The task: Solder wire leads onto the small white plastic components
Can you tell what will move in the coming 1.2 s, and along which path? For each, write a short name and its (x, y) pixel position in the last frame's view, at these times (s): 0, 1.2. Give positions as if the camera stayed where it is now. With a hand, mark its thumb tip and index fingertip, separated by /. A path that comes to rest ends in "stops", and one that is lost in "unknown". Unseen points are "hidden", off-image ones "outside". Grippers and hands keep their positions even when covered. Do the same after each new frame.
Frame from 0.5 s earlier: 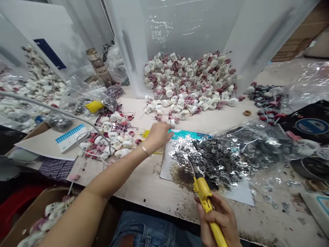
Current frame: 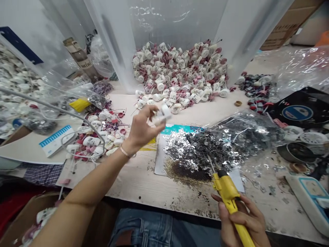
white plastic component with pink cap: (162, 115) (192, 188)
left hand: (165, 123)/(161, 115) (167, 198)/(169, 196)

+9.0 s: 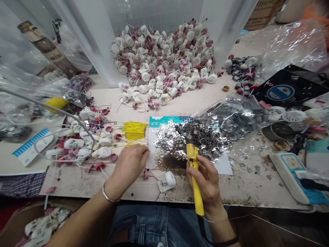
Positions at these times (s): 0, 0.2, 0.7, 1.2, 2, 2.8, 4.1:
yellow soldering iron: (193, 161) (196, 151) (190, 161) (208, 185) (207, 194) (204, 195) hidden
left hand: (148, 152)/(148, 154) (138, 141)/(138, 142) (131, 140)/(134, 140) (176, 165)/(173, 163) (166, 156)/(165, 159) (172, 162)/(172, 164) (166, 163)/(165, 168)
right hand: (190, 171)/(185, 166) (193, 165)/(187, 157) (185, 174)/(181, 169) (203, 197)/(213, 194) (208, 209)/(221, 200) (209, 213)/(209, 203) unknown

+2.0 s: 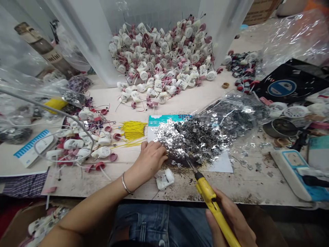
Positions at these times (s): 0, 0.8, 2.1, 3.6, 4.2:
yellow soldering iron: (207, 192) (203, 193) hidden (185, 171) (179, 162)
white plastic component with pink cap: (165, 180) (165, 179) (166, 180) (177, 176) (165, 169)
short yellow wire lead: hidden hidden hidden (164, 169) (155, 173)
left hand: (165, 155)/(165, 157) (171, 161)/(171, 162) (166, 162)/(165, 167) (174, 171)/(175, 172) (159, 182)/(162, 184)
right hand: (208, 207)/(220, 198) (209, 211)/(208, 201) unknown

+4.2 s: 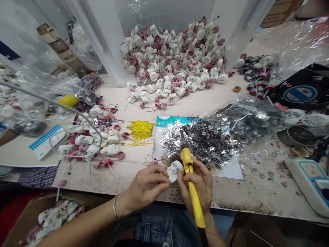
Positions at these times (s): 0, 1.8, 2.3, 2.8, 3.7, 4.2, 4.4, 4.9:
yellow soldering iron: (188, 165) hidden hidden (204, 200) (194, 167) (202, 169) (214, 172) (220, 171)
white plastic component with pink cap: (175, 171) (170, 172) (170, 172) (170, 173) (79, 198) hidden hidden hidden
left hand: (168, 184)/(170, 186) (162, 179)/(165, 184) (162, 178)/(165, 185) (162, 179)/(164, 185) (82, 200)/(82, 194) (146, 182)/(149, 169) (155, 114)/(155, 114) (143, 90)/(137, 85)

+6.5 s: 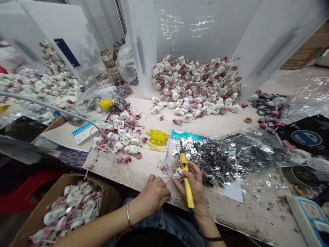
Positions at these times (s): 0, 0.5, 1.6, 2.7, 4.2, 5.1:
yellow soldering iron: (185, 165) (193, 173) (206, 211) (204, 186) (202, 194) (198, 191)
white plastic component with pink cap: (178, 174) (183, 177) (185, 176) (186, 177) (179, 186) (179, 187)
left hand: (170, 197)/(169, 200) (179, 184)/(182, 188) (178, 180)/(178, 182) (184, 183)/(181, 168) (176, 170)/(175, 171) (175, 169)/(175, 173)
right hand: (177, 178)/(181, 178) (184, 185)/(193, 187) (219, 236)/(210, 218) (202, 196)/(201, 201) (208, 211)/(208, 195) (208, 210)/(201, 193)

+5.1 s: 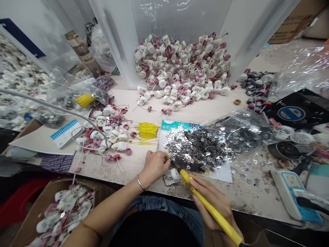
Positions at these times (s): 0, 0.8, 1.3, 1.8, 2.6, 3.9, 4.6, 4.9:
yellow soldering iron: (188, 180) (200, 170) (201, 174) (204, 180) (208, 203) (213, 207) (193, 173) (183, 168)
white plastic component with pink cap: (172, 177) (171, 180) (171, 180) (171, 180) (171, 180) hidden (171, 181) (166, 178)
short yellow wire lead: hidden hidden hidden (153, 141) hidden hidden (176, 160) (158, 167)
left hand: (167, 161)/(167, 165) (174, 159)/(172, 159) (151, 145)/(152, 146) (151, 142)/(152, 144) (182, 167)/(180, 170) (184, 167)/(182, 171) (178, 160)/(181, 159) (154, 167)/(158, 164)
right hand: (198, 197)/(191, 183) (196, 177)/(197, 183) (196, 181)/(198, 188) (201, 188)/(202, 194) (212, 218)/(214, 209) (218, 222)/(221, 213) (183, 183)/(188, 189) (174, 180)/(177, 181)

